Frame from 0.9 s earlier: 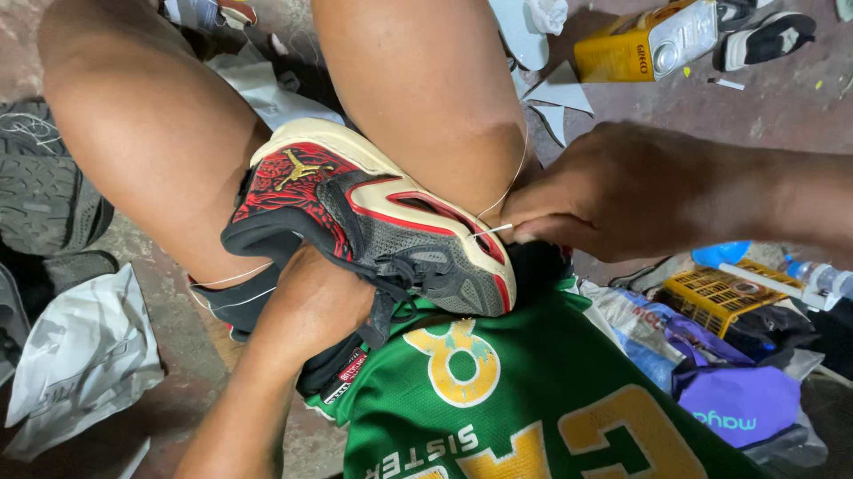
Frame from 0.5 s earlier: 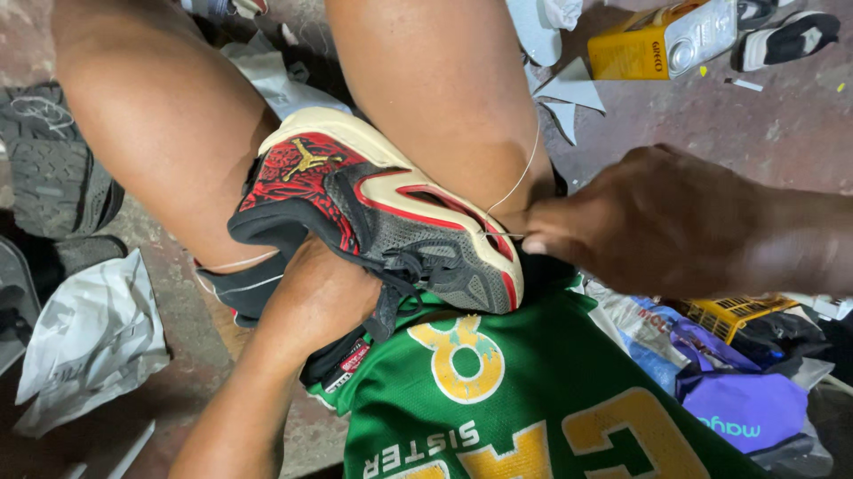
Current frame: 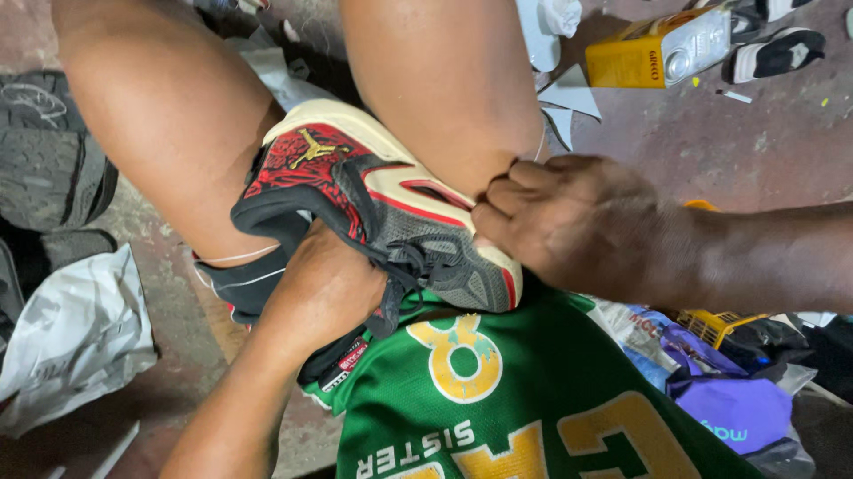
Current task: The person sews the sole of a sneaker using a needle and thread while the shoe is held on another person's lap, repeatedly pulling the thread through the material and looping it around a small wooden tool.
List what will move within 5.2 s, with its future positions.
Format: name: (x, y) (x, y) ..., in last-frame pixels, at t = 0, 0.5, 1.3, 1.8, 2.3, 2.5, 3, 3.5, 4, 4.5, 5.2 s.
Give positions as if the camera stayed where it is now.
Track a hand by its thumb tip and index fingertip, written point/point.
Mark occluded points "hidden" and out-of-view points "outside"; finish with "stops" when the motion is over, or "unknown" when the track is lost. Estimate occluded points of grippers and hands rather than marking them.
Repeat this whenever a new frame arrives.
red, black and cream sneaker: (376, 206) (374, 207) (363, 206) (372, 198) (396, 205) (395, 196) (406, 191) (415, 186) (403, 177) (397, 201) (391, 202)
wooden-handled sewing awl: hidden hidden (491, 237) (570, 245) (554, 246) (557, 241) (549, 246) (556, 224) (564, 199) (514, 223) (514, 232)
white thread: (540, 146) (536, 145) (496, 209) (498, 214) (516, 206) (519, 204) (524, 201) (521, 197) (514, 228) (502, 236) (510, 200)
left hand: (381, 266)/(400, 215) (383, 258)/(398, 224) (489, 251)/(463, 215) (487, 255)/(465, 219) (493, 256)/(486, 213) (496, 236)/(490, 215) (505, 237)/(502, 206) (498, 221)/(495, 210) (461, 259)/(463, 186) (538, 296)/(475, 148) (533, 275)/(490, 155)
right hand: (500, 241)/(498, 219) (489, 234)/(513, 219) (562, 243)/(522, 211) (601, 267)/(588, 271) (596, 269)/(579, 250) (596, 257)/(577, 246) (590, 244)/(563, 245) (569, 279)/(548, 280) (551, 224)/(555, 210) (507, 226)/(514, 210) (543, 259)/(524, 229)

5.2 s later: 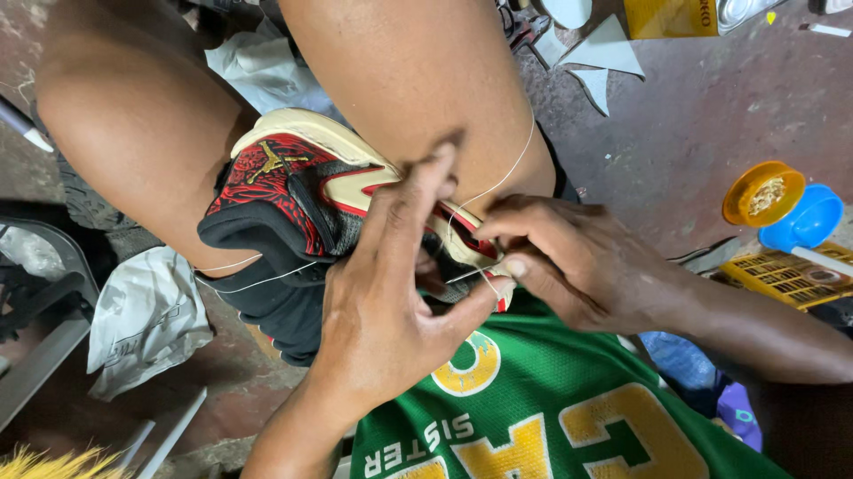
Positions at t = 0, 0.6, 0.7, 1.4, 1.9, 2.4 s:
wooden-handled sewing awl: (484, 232) (486, 239) (483, 242) (492, 244) (462, 238) (483, 226)
white thread: (472, 201) (477, 223) (474, 223) (523, 176) (523, 169) (532, 163)
left hand: (491, 282)/(432, 159) (329, 267)/(290, 305) (310, 275)/(269, 327) (346, 281)/(336, 268) (267, 269)/(249, 321) (324, 293)/(320, 272)
right hand: (515, 260)/(495, 228) (441, 282)/(440, 206) (438, 273)/(437, 207) (469, 283)/(458, 175) (452, 286)/(436, 204) (458, 281)/(459, 216)

